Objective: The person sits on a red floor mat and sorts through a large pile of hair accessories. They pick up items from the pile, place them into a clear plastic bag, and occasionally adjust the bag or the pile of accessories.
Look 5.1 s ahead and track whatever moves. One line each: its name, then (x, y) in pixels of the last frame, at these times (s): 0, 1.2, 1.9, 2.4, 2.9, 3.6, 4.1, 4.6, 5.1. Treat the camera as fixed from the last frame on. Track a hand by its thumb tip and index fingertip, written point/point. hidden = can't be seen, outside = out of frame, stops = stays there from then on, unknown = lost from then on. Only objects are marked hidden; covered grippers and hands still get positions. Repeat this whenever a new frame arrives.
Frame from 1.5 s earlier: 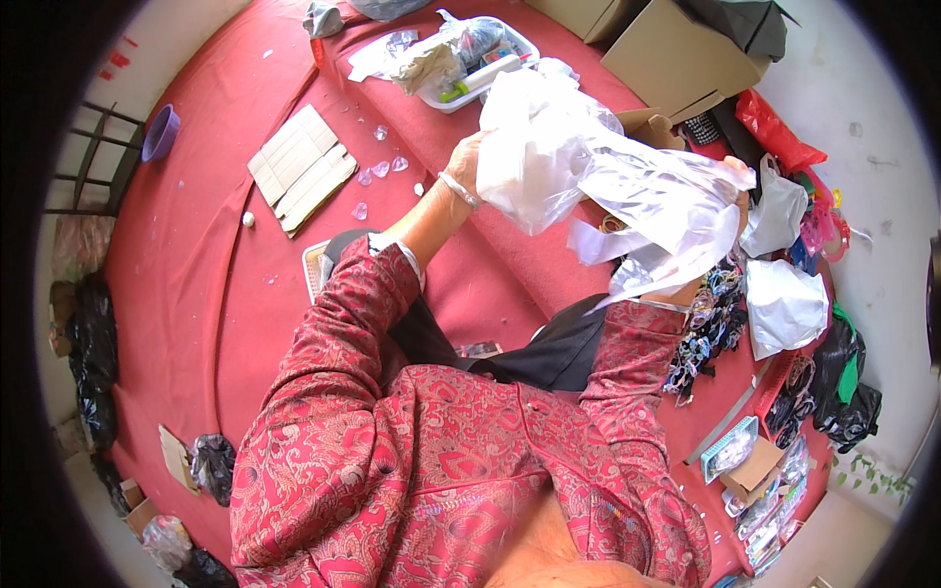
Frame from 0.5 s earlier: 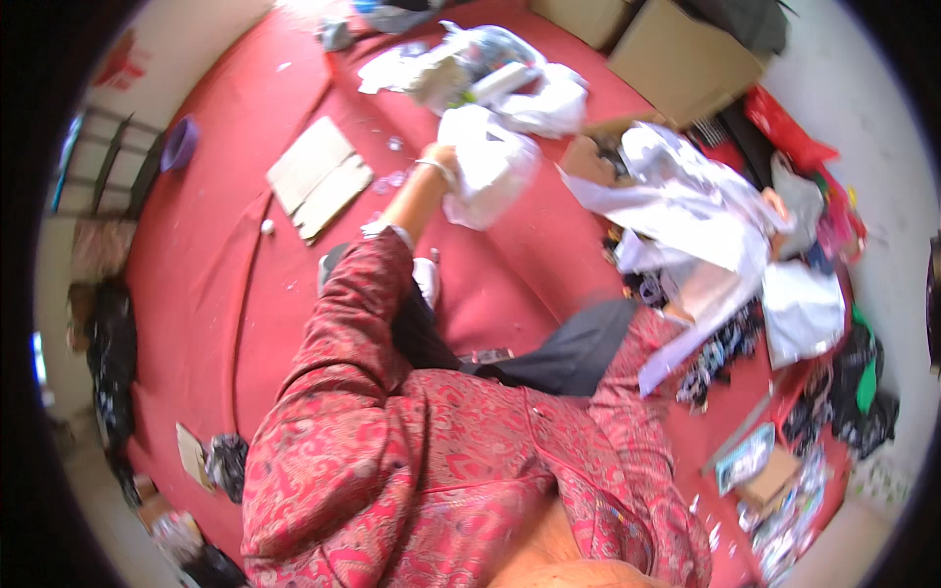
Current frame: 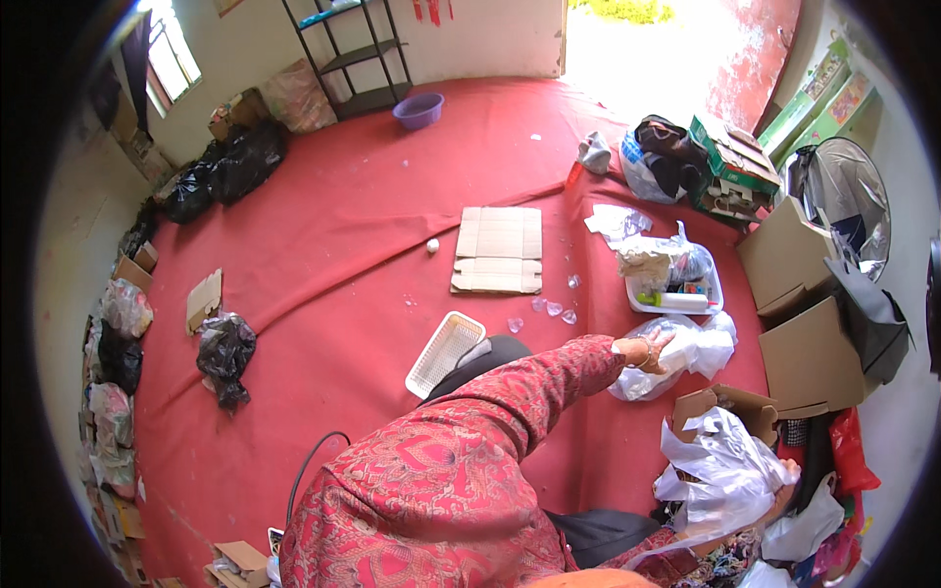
white plastic bag: (650, 367) (662, 341) (662, 341) hidden hidden hidden hidden hidden hidden
bundle of thin white plastic bags: (720, 473) (687, 399) (696, 411) (682, 405) stops
clear plastic bag: hidden (685, 484) outside hidden hidden outside outside outside outside
left hand: (662, 374)/(673, 333) (677, 374)/(687, 377) (689, 382)/(693, 381) (699, 326)/(686, 322) (649, 350)/(661, 364) (623, 439)/(622, 435) (667, 515)/(672, 504) (670, 546)/(669, 539) outside
right hand: (768, 440)/(769, 435) (740, 465)/(736, 462) outside outside outside outside outside outside outside

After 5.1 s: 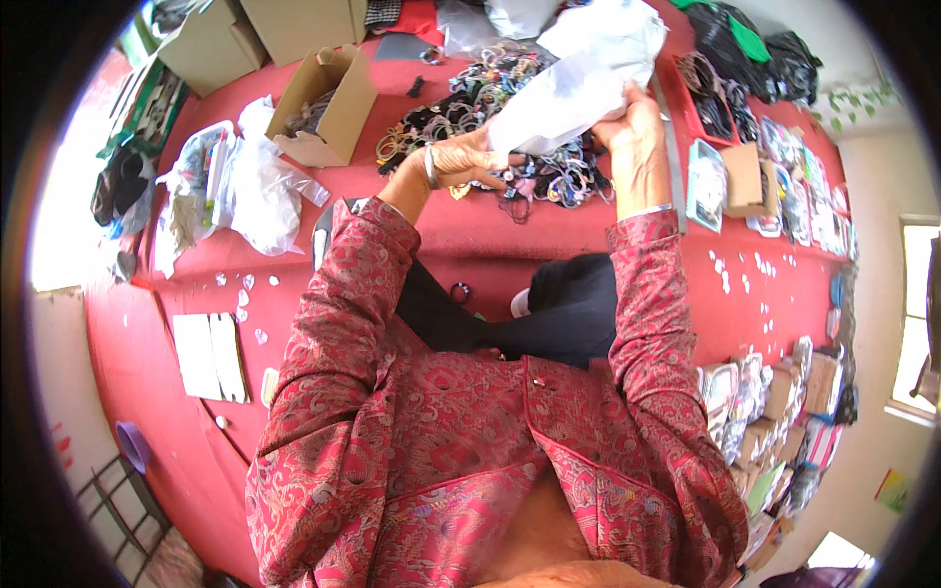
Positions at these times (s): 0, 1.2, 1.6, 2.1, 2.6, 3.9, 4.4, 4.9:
clear plastic bag: (566, 100) (474, 140) (479, 180) (482, 153) (455, 160) (407, 163) (411, 159) (467, 158)
left hand: (503, 160)/(524, 123) (401, 90)/(408, 101) (456, 120)/(454, 138) (434, 146)/(426, 136) (422, 174)/(425, 172) (376, 143)/(357, 143) (410, 188)/(412, 178) (438, 210)/(444, 199)
right hand: (629, 76)/(606, 69) (562, 96)/(558, 97) (483, 117)/(484, 108) (539, 92)/(539, 90) (484, 114)/(481, 108) (471, 201)/(456, 193) (456, 118)/(447, 149) (484, 110)/(483, 112)

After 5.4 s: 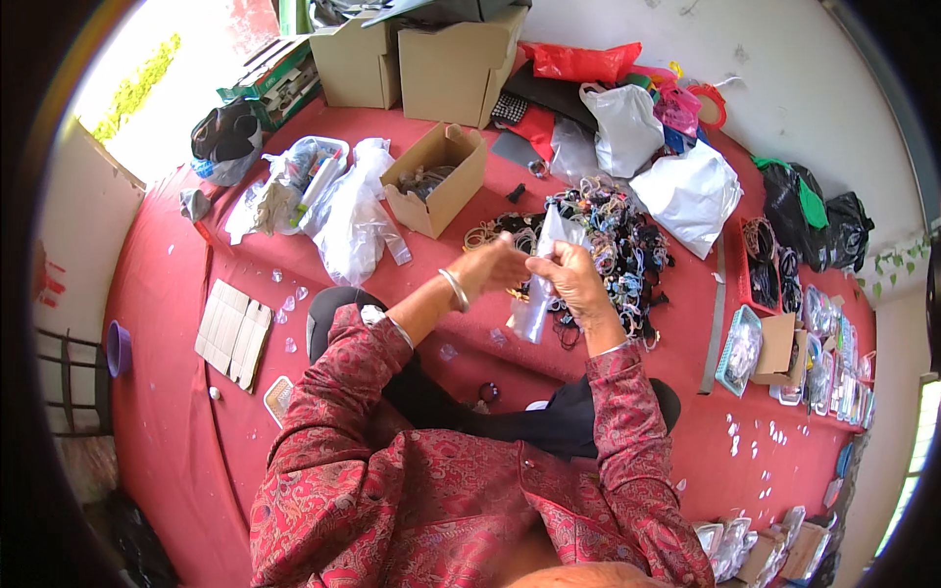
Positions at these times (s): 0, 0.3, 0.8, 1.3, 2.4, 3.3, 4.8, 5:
clear plastic bag: (541, 275) (524, 295) (522, 287) (535, 237) (531, 275) (545, 257) (525, 260) (514, 287)
left hand: (507, 232)/(527, 261) (522, 265)/(536, 270) (524, 264)/(524, 267) (499, 229)/(502, 231) (512, 229)/(518, 236) (496, 239)/(511, 231) (504, 275)/(506, 237) (507, 281)/(522, 236)
right hand: (530, 262)/(540, 269) (520, 253)/(521, 277) (542, 242)/(540, 259) (573, 242)/(580, 253) (568, 247)/(566, 241) (579, 240)/(580, 233) (596, 231)/(600, 227) (526, 260)/(529, 261)

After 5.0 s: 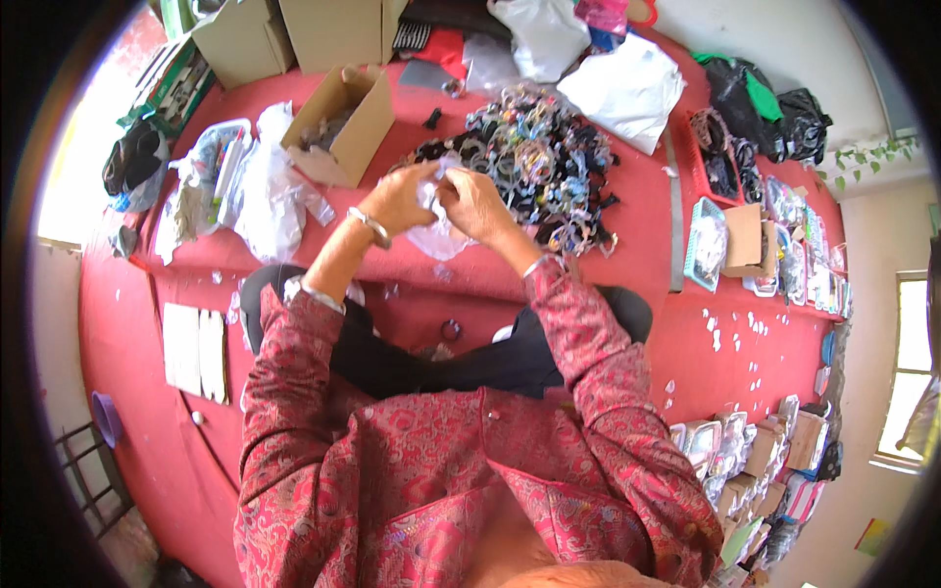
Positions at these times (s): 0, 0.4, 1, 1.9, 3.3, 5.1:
clear plastic bag: (438, 220) (445, 217) (434, 225) (395, 156) (378, 180) (399, 185)
left hand: (430, 216)/(436, 163) (378, 194)/(392, 172) (395, 249)/(426, 202) (380, 217)/(356, 187) (309, 163)/(298, 150) (424, 234)/(421, 230)
right hand: (443, 188)/(448, 189) (490, 230)/(478, 225) (478, 209)/(451, 180) (465, 152)/(461, 135) (411, 185)/(441, 157) (442, 187)/(449, 189)

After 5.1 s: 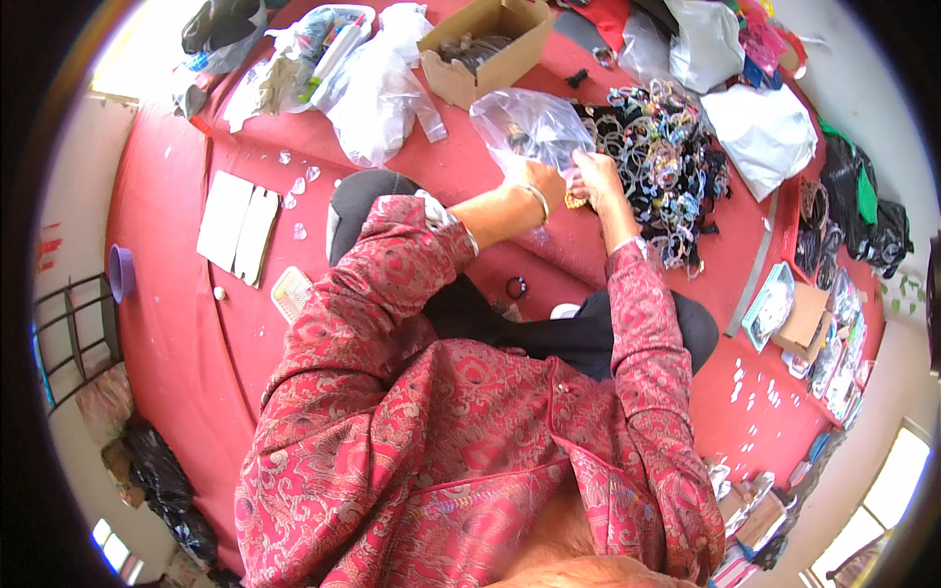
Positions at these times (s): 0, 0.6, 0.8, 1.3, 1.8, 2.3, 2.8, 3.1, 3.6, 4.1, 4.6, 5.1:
clear plastic bag: (529, 132) (526, 144) (509, 153) (513, 161) (502, 162) (509, 149) stops
bunch of pastel hair ties: hidden hidden hidden hidden hidden hidden hidden hidden (623, 151) (583, 143) (648, 162) (661, 175)
left hand: (543, 194)/(539, 188) (522, 240)/(527, 229) (510, 231)/(510, 221) (512, 228)/(512, 225) (482, 209)/(483, 205) (503, 218)/(502, 210) (500, 216)/(498, 210) (503, 211)/(501, 206) (510, 210)/(508, 205) (507, 209)/(505, 205) stops
right hand: (571, 152)/(574, 155) (565, 125)/(560, 130) (532, 155)/(525, 166) (551, 212)/(557, 218) (635, 203)/(635, 203) (593, 169)/(596, 173) (581, 168)/(585, 172) (566, 174)/(572, 176) (627, 145)/(617, 143) (588, 141)/(589, 129) (658, 157)/(655, 154) (672, 176)/(673, 166)

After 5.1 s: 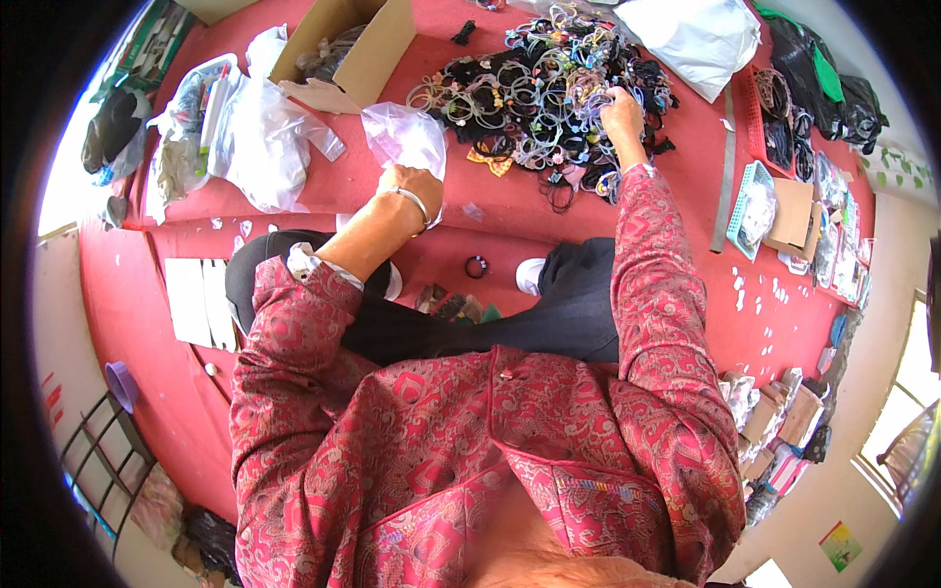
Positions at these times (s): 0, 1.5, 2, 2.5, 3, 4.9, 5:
bunch of pastel hair ties: (597, 106) (595, 83) (517, 98) (585, 87) (546, 139) (660, 103) (661, 101)
right hand: (609, 104)/(608, 92) (612, 77)/(605, 69) (520, 86)/(516, 78) (595, 72)/(590, 70) (554, 134)/(563, 131) (661, 94)/(658, 88) (671, 93)/(664, 82)

